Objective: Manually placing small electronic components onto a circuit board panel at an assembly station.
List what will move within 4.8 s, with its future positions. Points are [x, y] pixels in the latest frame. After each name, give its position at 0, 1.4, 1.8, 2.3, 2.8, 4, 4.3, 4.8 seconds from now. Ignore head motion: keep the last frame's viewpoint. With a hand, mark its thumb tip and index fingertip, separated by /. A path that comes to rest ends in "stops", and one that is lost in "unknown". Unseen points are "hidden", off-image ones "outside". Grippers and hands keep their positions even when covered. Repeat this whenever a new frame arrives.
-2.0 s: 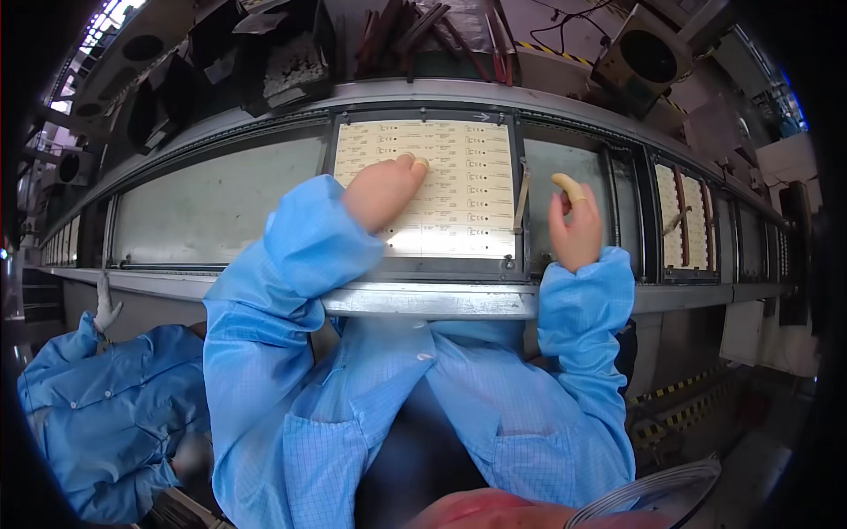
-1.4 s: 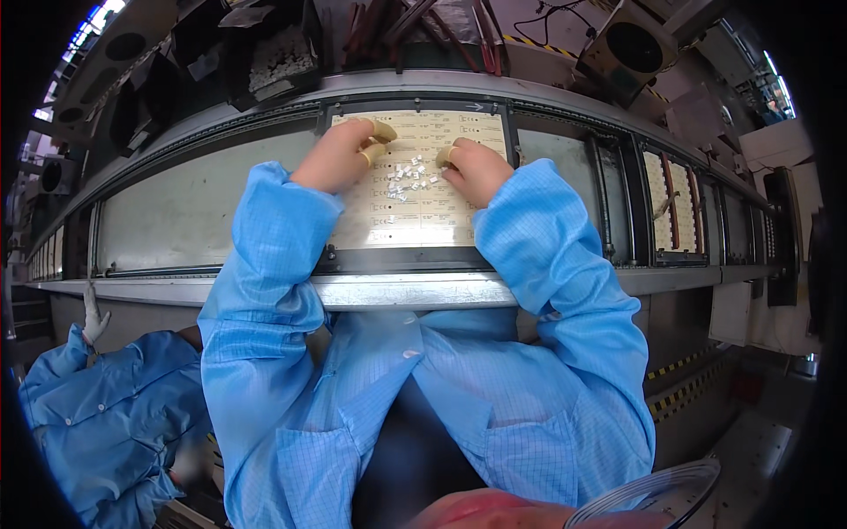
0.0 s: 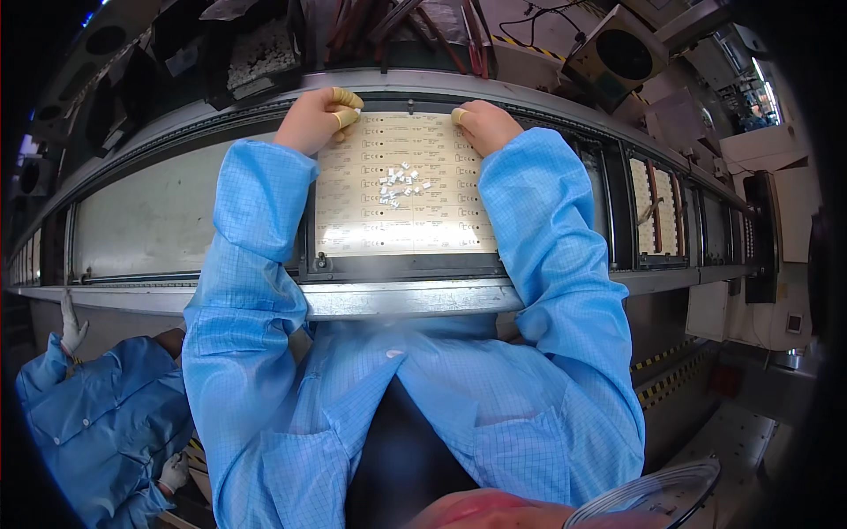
small white component: hidden [466, 155] [474, 139] [466, 131] hidden [478, 126] stops
small white component: [357, 111] hidden hidden [388, 119] stops
small white component: hidden hidden hidden hidden hidden [464, 164] [482, 152] [481, 155]
left hand: [356, 117]/[358, 112] [367, 120]/[371, 113] [389, 152]/[402, 144] [395, 174]/[399, 164] [401, 177]/[404, 167] [374, 137]/[379, 126] [379, 131]/[383, 124] [379, 131]/[383, 122]
right hand: [463, 129]/[457, 119] [469, 159]/[460, 149] [472, 144]/[470, 134] [468, 133]/[464, 127] [463, 147]/[463, 137] [460, 173]/[463, 167] [478, 157]/[478, 149] [486, 155]/[480, 147]

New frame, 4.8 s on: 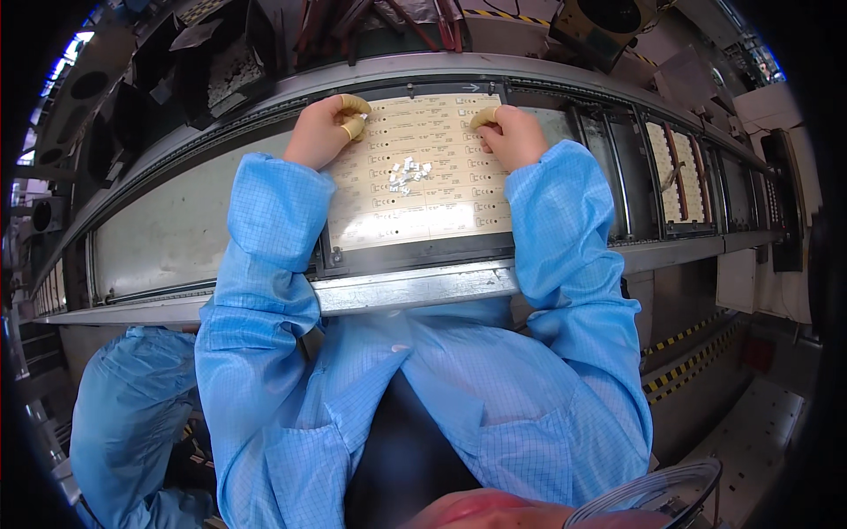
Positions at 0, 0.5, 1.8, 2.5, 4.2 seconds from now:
small white component: [475, 131] [484, 130] [468, 108] stops
small white component: [364, 116] hidden [381, 114] stops
small white component: hidden hidden hidden [466, 135] [475, 116]
left hand: [363, 120]/[367, 110] [366, 124]/[366, 115] [398, 169]/[402, 157] [372, 129]/[376, 117] [387, 137]/[393, 127]
right hand: [481, 130]/[475, 122] [489, 133]/[478, 126] [434, 154]/[419, 144] [471, 141]/[462, 135] [426, 154]/[420, 143]

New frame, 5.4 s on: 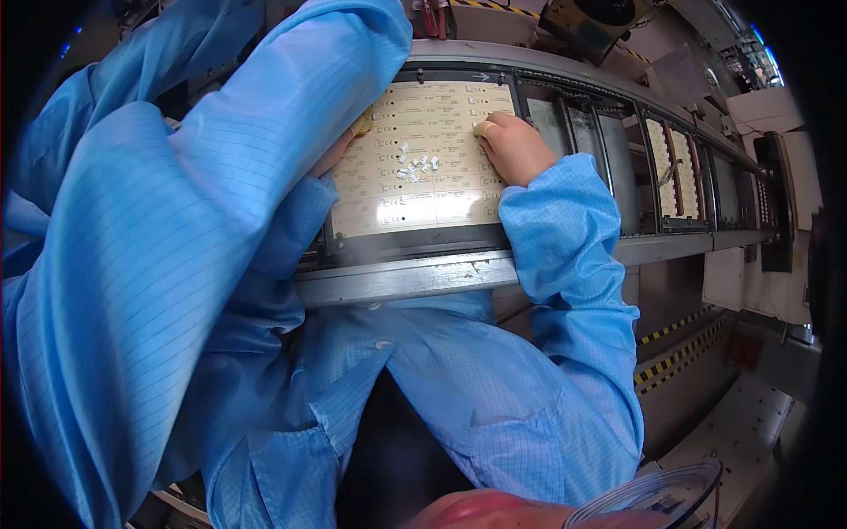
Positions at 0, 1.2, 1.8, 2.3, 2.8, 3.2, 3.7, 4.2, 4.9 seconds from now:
small white component: [478, 134] [487, 108] stops
small white component: hidden hidden [500, 133] [500, 127] [491, 132] [490, 134] [490, 113] stops
left hand: [370, 120]/[370, 110] [373, 112]/[376, 105] [379, 120]/[383, 111] [384, 117]/[390, 111] [410, 148]/[419, 135] [390, 128]/[400, 116] [382, 121]/[388, 112] stops
right hand: [484, 140]/[479, 134] [414, 139]/[413, 131] [495, 136]/[489, 126] [503, 126]/[496, 117] [495, 134]/[491, 126] [495, 138]/[492, 131] [449, 152]/[451, 139] [484, 144]/[476, 134] [520, 145]/[517, 133]

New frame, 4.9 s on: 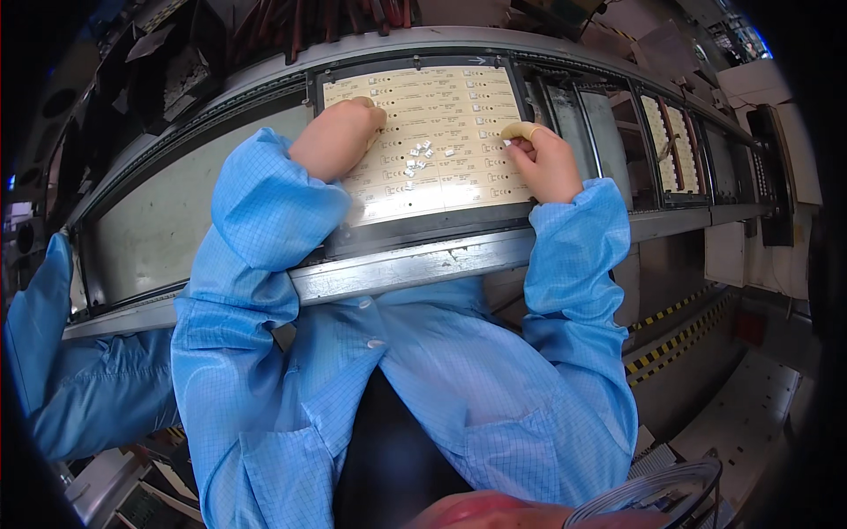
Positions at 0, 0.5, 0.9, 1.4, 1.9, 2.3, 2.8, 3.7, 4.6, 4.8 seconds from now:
small white component: [507, 143] [490, 145] [488, 145] [485, 143] [483, 135] [481, 127] [478, 117] stops
small white component: [449, 151] [449, 151] [449, 151] [449, 151] [451, 146] [483, 149] [492, 157] [503, 149] [489, 141] [490, 139]
left hand: [367, 132]/[375, 126] [388, 138]/[396, 125] [417, 146]/[423, 135] [396, 129]/[401, 118] [378, 141]/[388, 130] [383, 142]/[391, 130] [386, 144]/[389, 138] [417, 146]/[417, 138] [405, 125]/[404, 119] [377, 121]/[379, 111]
right hand: [511, 148]/[506, 135] [496, 148]/[491, 137] [497, 149]/[490, 138] [496, 148]/[488, 137] [461, 149]/[458, 135] [480, 155]/[482, 141] [500, 162]/[498, 152] [502, 154]/[503, 144] [488, 145]/[495, 136] [492, 142]/[495, 134]

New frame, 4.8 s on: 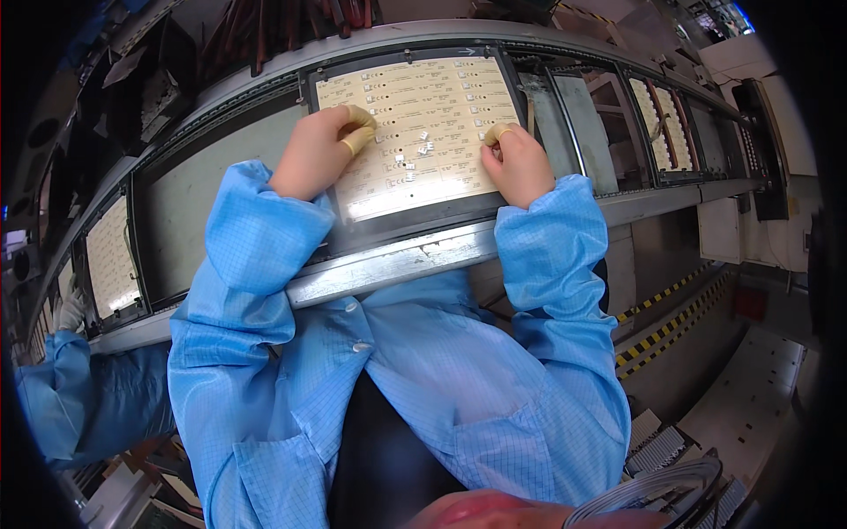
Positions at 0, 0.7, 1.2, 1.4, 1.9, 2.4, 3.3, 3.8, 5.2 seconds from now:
small white component: [484, 144] [498, 150] [493, 152] [491, 149] [492, 146] [489, 146] [476, 141] [467, 138] [467, 138]
left hand: [369, 134]/[370, 125] [379, 156]/[382, 147] [388, 152]/[400, 139] [421, 136]/[430, 122] [404, 141]/[410, 127] [372, 163]/[382, 149] [376, 171]/[374, 163] [370, 170]/[370, 164] [353, 163]/[355, 150]
right hand: [486, 147]/[489, 139] [500, 155]/[496, 144] [497, 154]/[495, 144] [496, 152]/[493, 142] [495, 150]/[493, 140] [493, 151]/[489, 140] [475, 148]/[471, 135] [505, 155]/[505, 140] [478, 156]/[483, 150]

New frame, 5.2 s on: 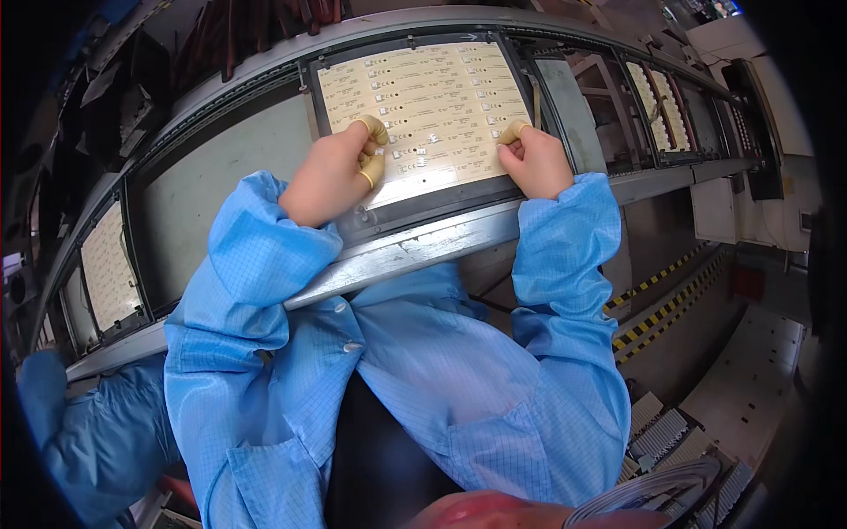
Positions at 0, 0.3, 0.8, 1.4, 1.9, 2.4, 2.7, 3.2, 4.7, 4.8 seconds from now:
left hand: [380, 159]/[381, 146] [392, 172]/[396, 160] [385, 179]/[388, 172] [387, 176]/[391, 167] [383, 178]/[388, 169] [407, 151]/[421, 142] [393, 148]/[402, 142] [360, 161]/[365, 153] [381, 191]/[390, 177] [370, 170]/[383, 165]
right hand: [501, 149]/[505, 143] [498, 146]/[504, 142] [439, 147]/[428, 132] [506, 139]/[500, 130] [512, 156]/[510, 146] [497, 162]/[497, 152] [496, 163]/[496, 153] [415, 168]/[412, 149] [431, 139]/[433, 123] [412, 160]/[413, 140]

